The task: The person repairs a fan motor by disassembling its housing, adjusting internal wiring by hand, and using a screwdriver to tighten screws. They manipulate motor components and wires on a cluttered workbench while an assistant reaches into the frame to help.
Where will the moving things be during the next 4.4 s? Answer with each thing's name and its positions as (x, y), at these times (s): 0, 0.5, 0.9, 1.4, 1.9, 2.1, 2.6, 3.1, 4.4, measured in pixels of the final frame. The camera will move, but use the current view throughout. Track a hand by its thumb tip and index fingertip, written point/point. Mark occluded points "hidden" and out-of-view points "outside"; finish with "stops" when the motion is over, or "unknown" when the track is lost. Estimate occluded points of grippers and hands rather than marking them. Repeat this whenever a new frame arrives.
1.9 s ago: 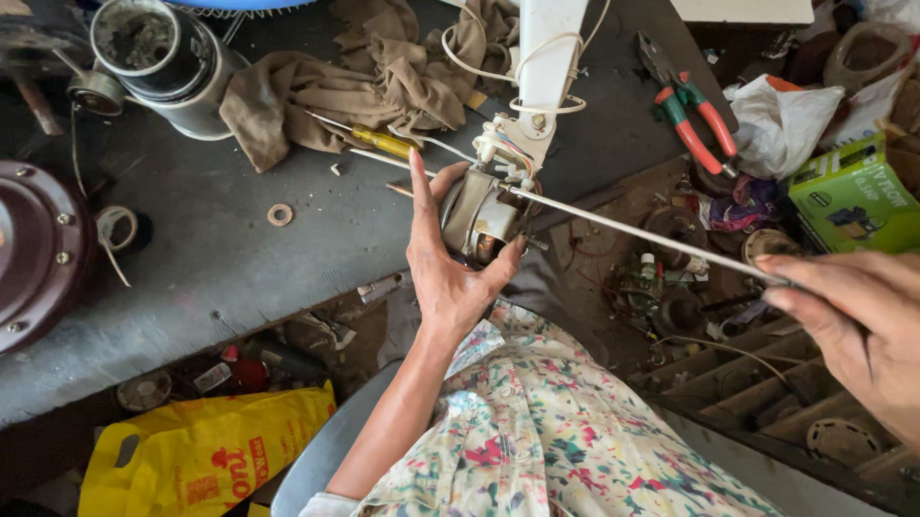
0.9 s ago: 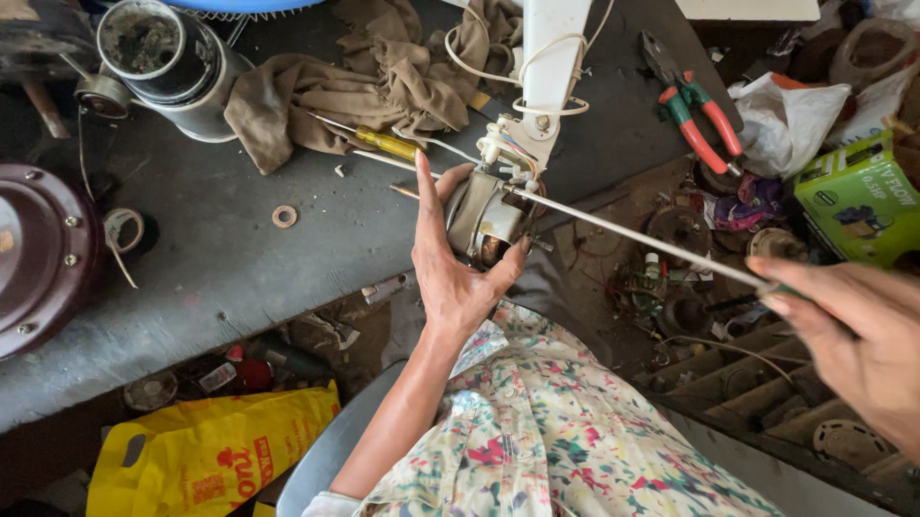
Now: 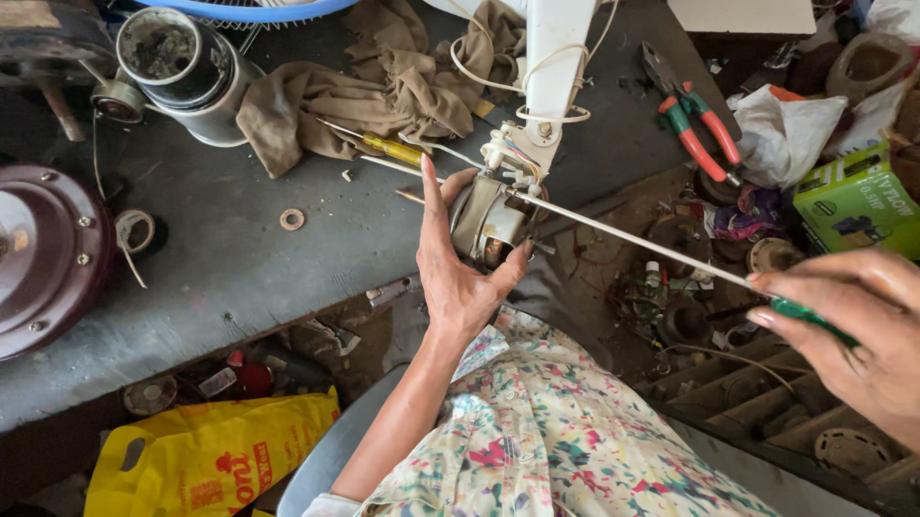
right hand: (756, 315)/(760, 273) (780, 308)/(769, 266) (766, 316)/(755, 277) (760, 311)/(754, 271) (764, 309)/(754, 268) (753, 332)/(751, 279) (775, 305)/(761, 271) (767, 317)/(760, 275) (774, 303)/(762, 265)

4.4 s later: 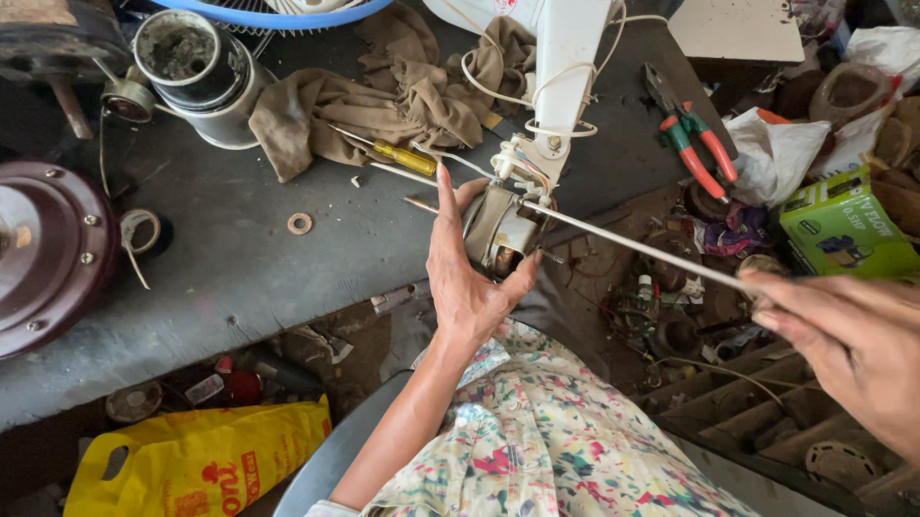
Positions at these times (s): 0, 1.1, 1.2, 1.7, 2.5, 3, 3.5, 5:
long green-handled screwdriver: (690, 267) (695, 268) (695, 278) (692, 273) (671, 261) (669, 263) (673, 247) (669, 250)
right hand: (768, 316)/(756, 278) (770, 322)/(761, 286) (774, 323)/(759, 282) (759, 330)/(757, 277) (739, 316)/(738, 270) (734, 326)/(723, 279) (771, 301)/(717, 270) (774, 268)/(743, 239)

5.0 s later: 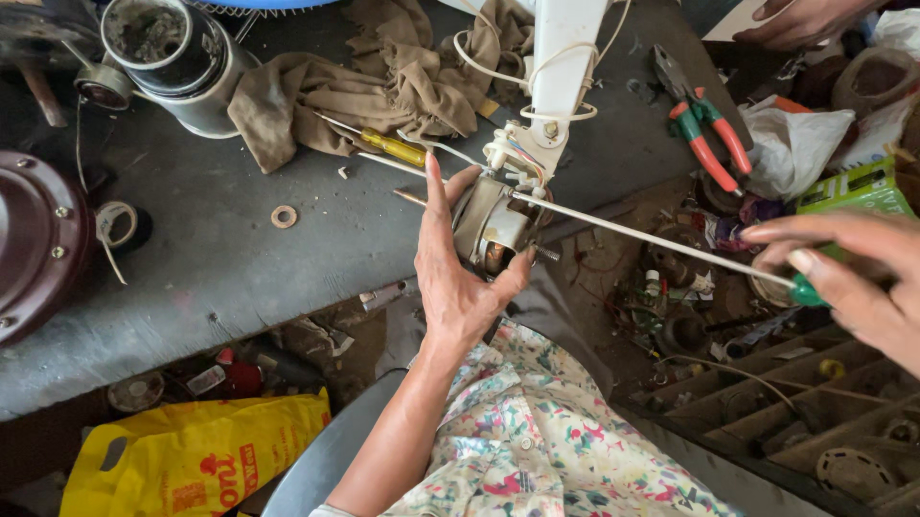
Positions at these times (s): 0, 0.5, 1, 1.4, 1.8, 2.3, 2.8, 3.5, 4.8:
metal fan motor: (494, 225) (495, 223) (497, 220) (467, 191) (416, 149) (431, 170) (468, 168) (463, 167) (459, 160)
long green-handled screwdriver: (676, 248) (693, 246) (693, 221) (754, 146) (669, 121) (656, 117) stops
white plastic fan base with arm: (565, 36) (565, 36) (565, 36) (565, 36) (565, 36) (565, 36) outside outside outside
left hand: (522, 251)/(420, 156) (526, 248)/(417, 151) (528, 244)/(421, 149) (489, 198)/(375, 109) (372, 120)/(358, 84) (400, 151)/(378, 104) (458, 161)/(386, 75) (468, 165)/(413, 71) (462, 171)/(414, 85)
right hand: (789, 269)/(756, 238) (795, 309)/(758, 275) (770, 261)/(745, 226) (787, 204)/(789, 164) (675, 180)/(670, 153) (645, 22)/outside outside outside outside

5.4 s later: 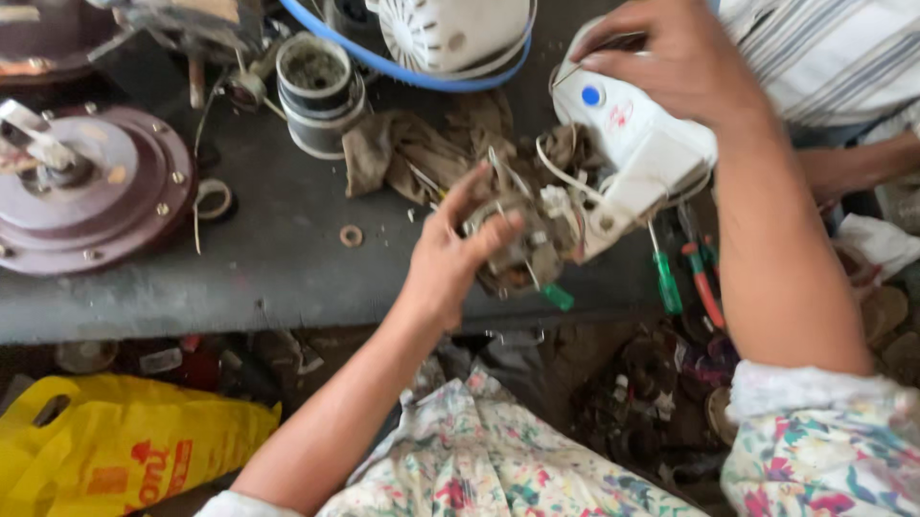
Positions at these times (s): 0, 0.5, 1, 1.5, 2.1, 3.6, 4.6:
metal fan motor: (517, 241) (506, 241) (499, 238) (492, 230) (483, 229) stops
long thin metal bolt: (566, 75) (521, 303) (500, 303) (486, 302) (483, 292) hidden hidden
left hand: (516, 226)/(487, 170) (499, 218)/(484, 175) (492, 213)/(480, 176) (485, 206)/(477, 172) (477, 199)/(473, 171) (475, 195)/(475, 173) (466, 198)/(468, 175)
right hand: (588, 71)/(584, 61) (546, 296)/(547, 283) (517, 298)/(513, 291) (490, 302)/(487, 286) (493, 289)/(486, 275) (485, 293)/(488, 271) (492, 294)/(495, 270)

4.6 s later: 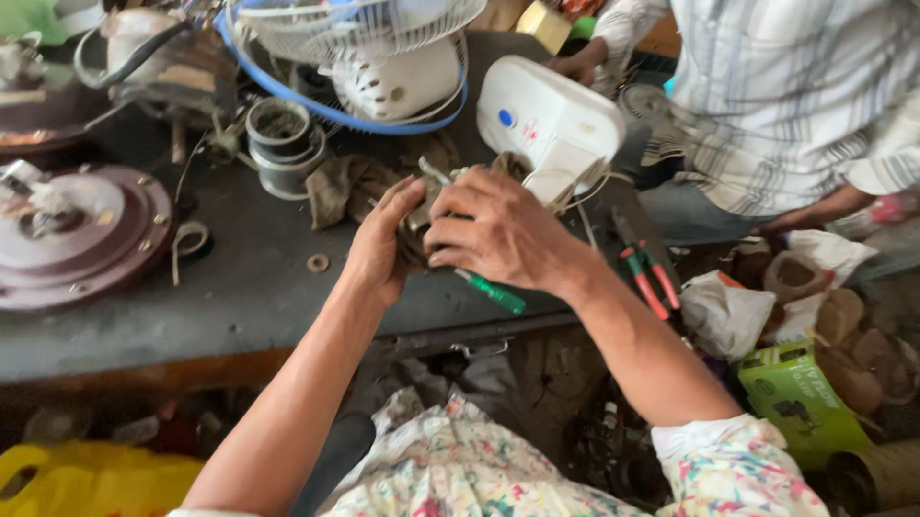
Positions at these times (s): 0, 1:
right hand: (435, 265)/(435, 243) (484, 254)/(497, 240)

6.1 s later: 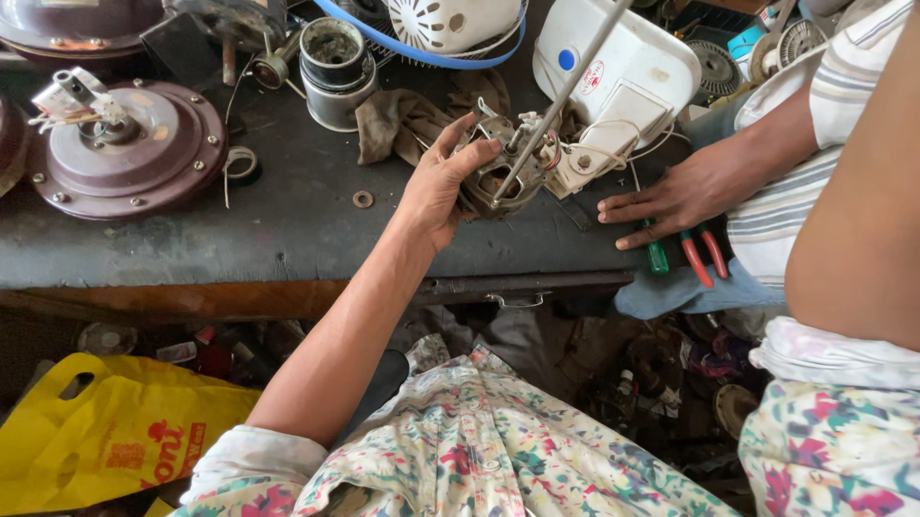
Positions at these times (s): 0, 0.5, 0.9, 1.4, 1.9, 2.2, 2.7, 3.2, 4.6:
metal fan motor: (500, 169) (501, 166) (514, 177) (555, 239) (558, 246) (558, 247) (549, 244) stops
long green-handled screwdriver: hidden hidden hidden (728, 345) (623, 402) (636, 386) (641, 383) (639, 384) (618, 381)
left hand: (491, 145)/(478, 116) (497, 150)/(477, 116) (523, 179)/(492, 121) (560, 267)/(522, 168) (562, 271)/(528, 190) (563, 259)/(530, 186) (558, 259)/(527, 185) (558, 258)/(525, 185) (556, 262)/(517, 185)

